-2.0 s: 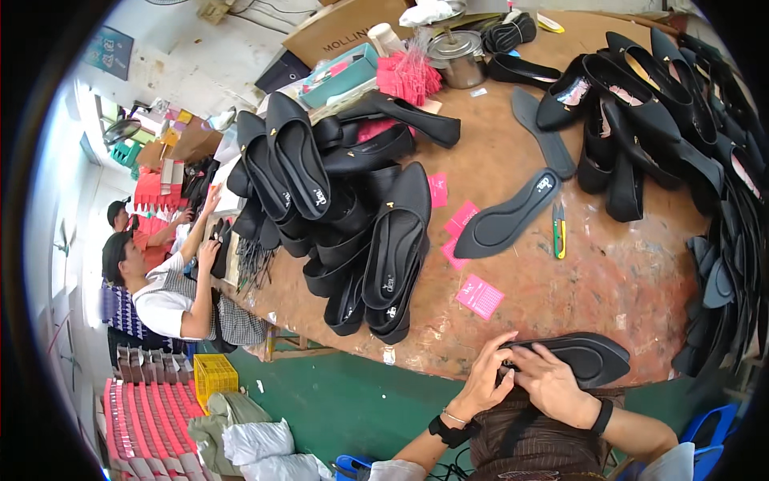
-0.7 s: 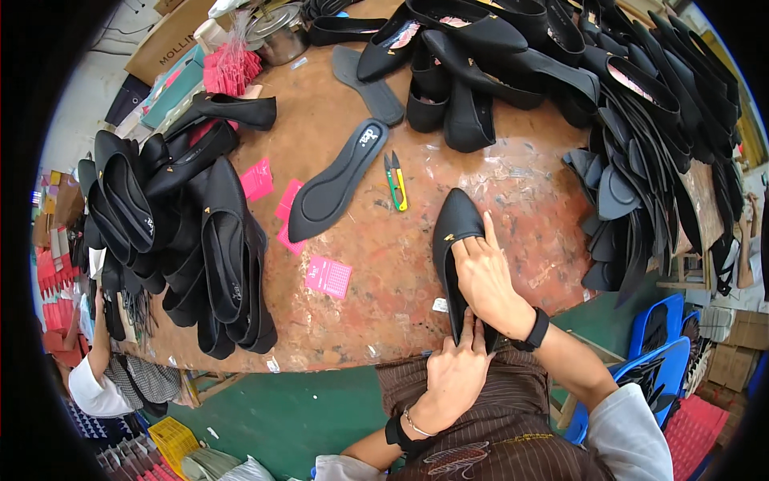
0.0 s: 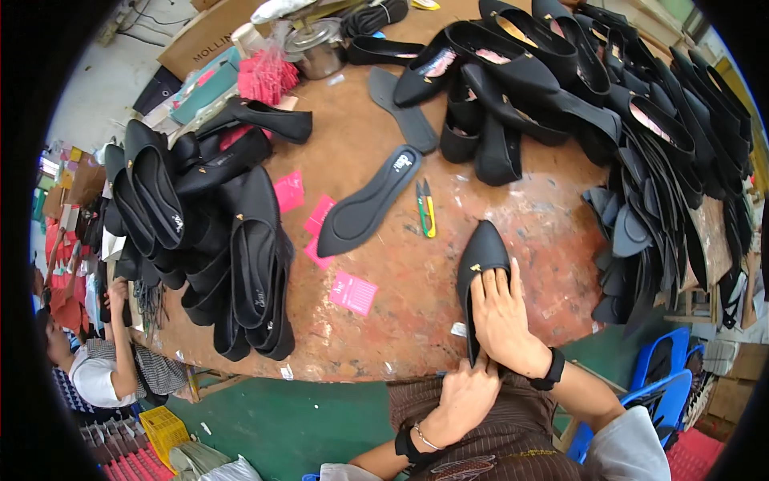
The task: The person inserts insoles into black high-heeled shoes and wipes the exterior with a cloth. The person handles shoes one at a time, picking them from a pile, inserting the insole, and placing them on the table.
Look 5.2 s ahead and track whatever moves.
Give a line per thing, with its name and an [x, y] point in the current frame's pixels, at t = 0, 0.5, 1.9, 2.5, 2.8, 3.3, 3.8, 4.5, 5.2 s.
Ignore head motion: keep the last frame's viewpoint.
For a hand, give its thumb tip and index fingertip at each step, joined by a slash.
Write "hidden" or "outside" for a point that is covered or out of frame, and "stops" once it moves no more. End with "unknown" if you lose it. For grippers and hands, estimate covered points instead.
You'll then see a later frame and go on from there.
black pointed shoe with gold ornament: [485, 289] [309, 312] [219, 172] stops
black cushioned insole: [483, 296] hidden hidden [217, 174] stops
black pointed shoe, pink inside: [502, 59] [502, 59] [443, 337] [441, 338] [436, 339] [441, 337] [473, 308] [472, 299] [472, 300]
black cushioned insole: [370, 202] [370, 202] [584, 265] [445, 341] [442, 344] [444, 337] [476, 322] [470, 309] [470, 311]
left hand: [498, 376]/[487, 358] [298, 413]/[260, 368] [488, 353]/[478, 320] [427, 387]/[340, 356] [420, 392]/[348, 341] [389, 358]/[381, 350] [494, 384]/[484, 361] [495, 383]/[484, 363] [490, 384]/[477, 370]
right hand: [479, 291]/[481, 274] [494, 229]/[480, 206] [587, 283]/[571, 252] [414, 378]/[397, 356] [414, 371]/[400, 353] [431, 366]/[410, 350] [481, 329]/[478, 311] [475, 306]/[470, 281] [466, 304]/[466, 279]

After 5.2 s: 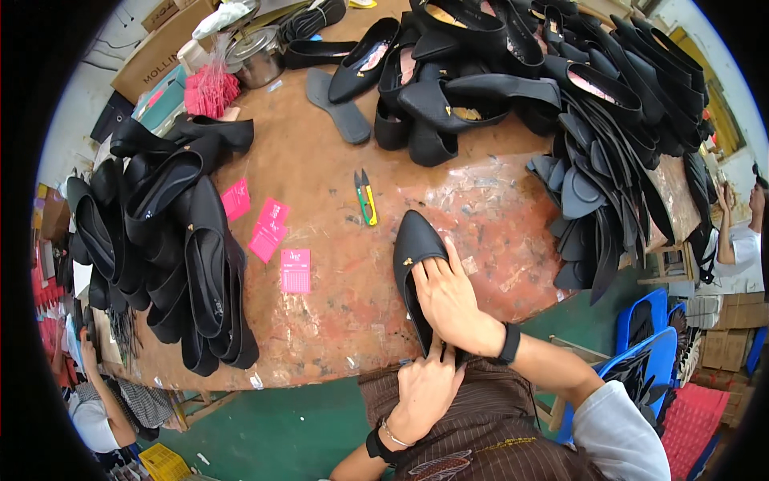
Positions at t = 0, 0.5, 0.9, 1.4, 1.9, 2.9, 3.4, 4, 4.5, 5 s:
black pointed shoe, pink inside: [425, 283] [422, 290] [206, 233] [82, 184] stops
black cushioned insole: [428, 295] [385, 299] hidden hidden hidden hidden hidden hidden hidden hidden
black pointed shoe, yellow inside: [452, 108] [452, 108] [452, 108] [452, 108] [441, 137] [418, 257] [413, 250] stops
black cushioned insole: hidden hidden hidden hidden hidden [607, 208] [607, 197] [599, 210] [595, 202] [545, 199]
left hand: [461, 366]/[445, 354] [419, 379]/[410, 356] unknown
right hand: [422, 288]/[419, 263] [444, 302]/[425, 290] [645, 191]/[653, 182] [637, 193]/[637, 193] [623, 209]/[626, 209] [612, 201]/[618, 188] [602, 198]/[609, 190] [617, 207]/[622, 214] [644, 207]/[641, 213] [649, 234]/[637, 209]

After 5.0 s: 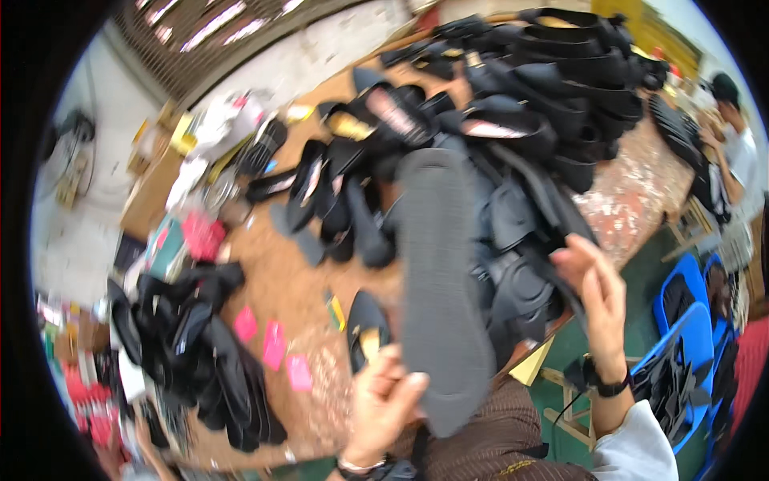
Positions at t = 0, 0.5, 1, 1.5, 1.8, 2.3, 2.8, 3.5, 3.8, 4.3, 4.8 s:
black pointed shoe, yellow inside: [369, 337] [375, 351] [369, 400] [376, 400] [377, 401] [380, 365] [385, 360] [385, 356] [380, 359] [320, 370] hidden
black cushioned insole: [442, 289] [469, 347] [385, 396] [383, 401] [380, 402] [390, 380] [388, 371] [388, 367] [384, 369] hidden hidden
left hand: [422, 377]/[409, 345] [399, 409]/[389, 403] [372, 439]/[312, 418] [368, 443]/[324, 416] [347, 433]/[336, 425] [439, 418]/[419, 406] [437, 420]/[421, 404] [435, 421]/[424, 413] [430, 425]/[418, 420] [346, 453]/[324, 433] [117, 342]/[105, 332]
right hand: [585, 268]/[571, 243] [490, 315]/[445, 290] [364, 431]/[354, 424] [364, 439]/[347, 431] [376, 429]/[360, 422] [379, 380]/[365, 353] [390, 371]/[370, 355] [383, 369]/[371, 346] [376, 373]/[370, 351] [420, 394]/[387, 384] [566, 211]/[571, 201]

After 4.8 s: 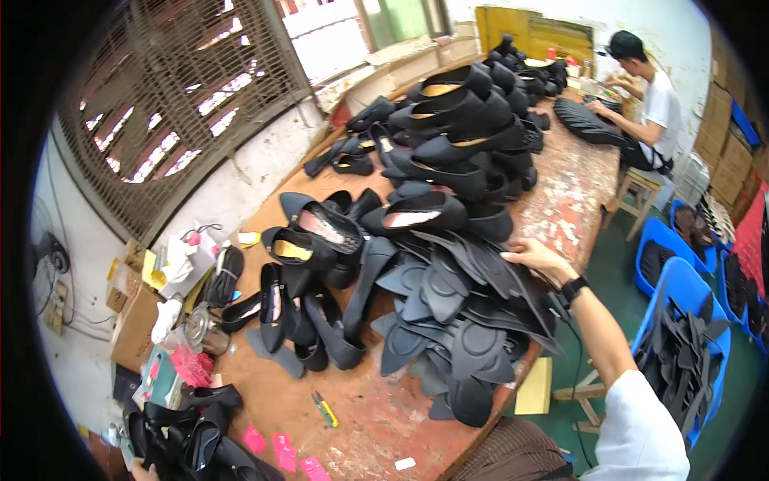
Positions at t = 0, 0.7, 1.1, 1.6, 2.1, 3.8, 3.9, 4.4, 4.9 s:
black pointed shoe, pink inside: [322, 222] [325, 222] [318, 254] [337, 395] [389, 480] [382, 457] [381, 456] [385, 449] [382, 450]
black cushioned insole: hidden [537, 252] [539, 257] [574, 269] [430, 444] [397, 453] [401, 459] [403, 453] [400, 452]
black pointed shoe, yellow inside: [298, 249] [296, 247] [287, 269] [306, 391] [301, 402] stops
left hand: [138, 465]/[124, 455] [371, 245]/[354, 246] [312, 299]/[302, 305] [376, 438]/[356, 434] outside outside/[419, 475] [460, 478]/[435, 473] outside/[439, 479] outside/[442, 479]
right hand: [504, 258]/[508, 245] [550, 256]/[549, 246] [539, 268]/[535, 257] [588, 283]/[583, 240] [423, 440]/[404, 434] [372, 427]/[358, 413] [378, 453]/[367, 442] [397, 455]/[379, 440] [411, 465]/[389, 447]

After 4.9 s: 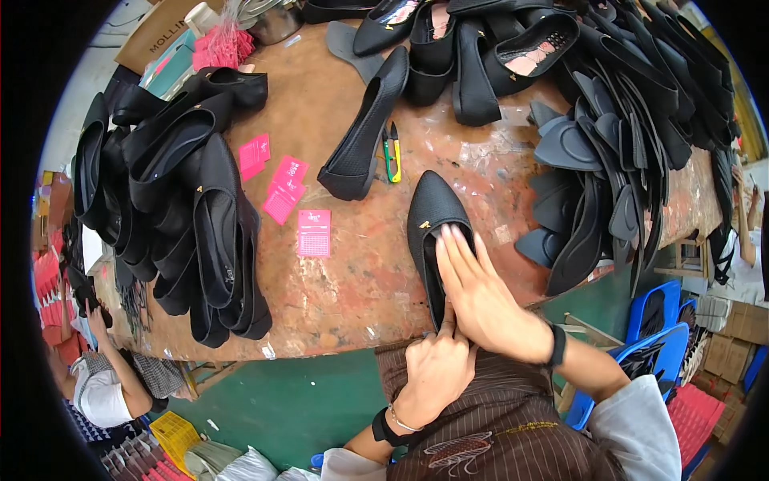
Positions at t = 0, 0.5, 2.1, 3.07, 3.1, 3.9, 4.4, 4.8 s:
black pointed shoe, yellow inside: [364, 126] [364, 126] [364, 126] [373, 125] [374, 130] [450, 266] [444, 270] [421, 293]
black cushioned insole: hidden hidden hidden hidden hidden [659, 227] [717, 287] [598, 246]
left hand: [470, 351]/[458, 328] [472, 339]/[455, 322] [137, 106]/[111, 103] [366, 188]/[351, 179] [366, 197]/[350, 187] [412, 326]/[411, 313] [411, 327]/[406, 315] [380, 343]/[350, 309]
right hand: [451, 291]/[444, 250] [431, 252]/[427, 222] [645, 203]/[639, 194] [684, 260]/[674, 246] [677, 254]/[666, 242] [667, 210]/[661, 207] [727, 296]/[725, 267] [582, 286]/[582, 191]

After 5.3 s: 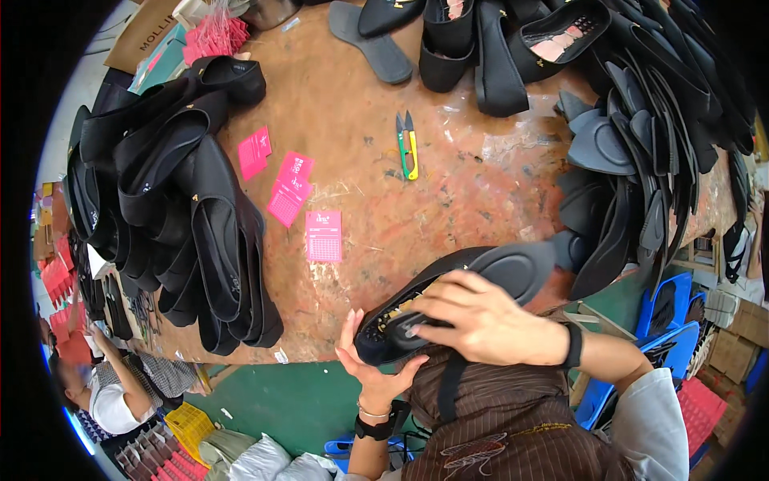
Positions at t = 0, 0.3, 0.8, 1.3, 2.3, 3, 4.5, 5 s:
black pointed shoe, yellow inside: [421, 301] [435, 304] [443, 292] [464, 263] [467, 248] [470, 244] [454, 234] hidden
black cushioned insole: [475, 295] [445, 310] [446, 297] [473, 278] [468, 266] [472, 263] [462, 253] hidden
left hand: [432, 357]/[332, 344] [434, 360]/[330, 347] [395, 347]/[376, 321] [468, 346]/[445, 314] [497, 343]/[485, 314] [492, 341]/[484, 313] [486, 337]/[480, 309] unknown
right hand: [449, 341]/[425, 323] [416, 354]/[393, 335] [408, 351]/[379, 341] [464, 222]/[476, 180] [465, 267]/[455, 237] [471, 275]/[461, 242] [445, 242]/[452, 234] [691, 157]/[687, 145]

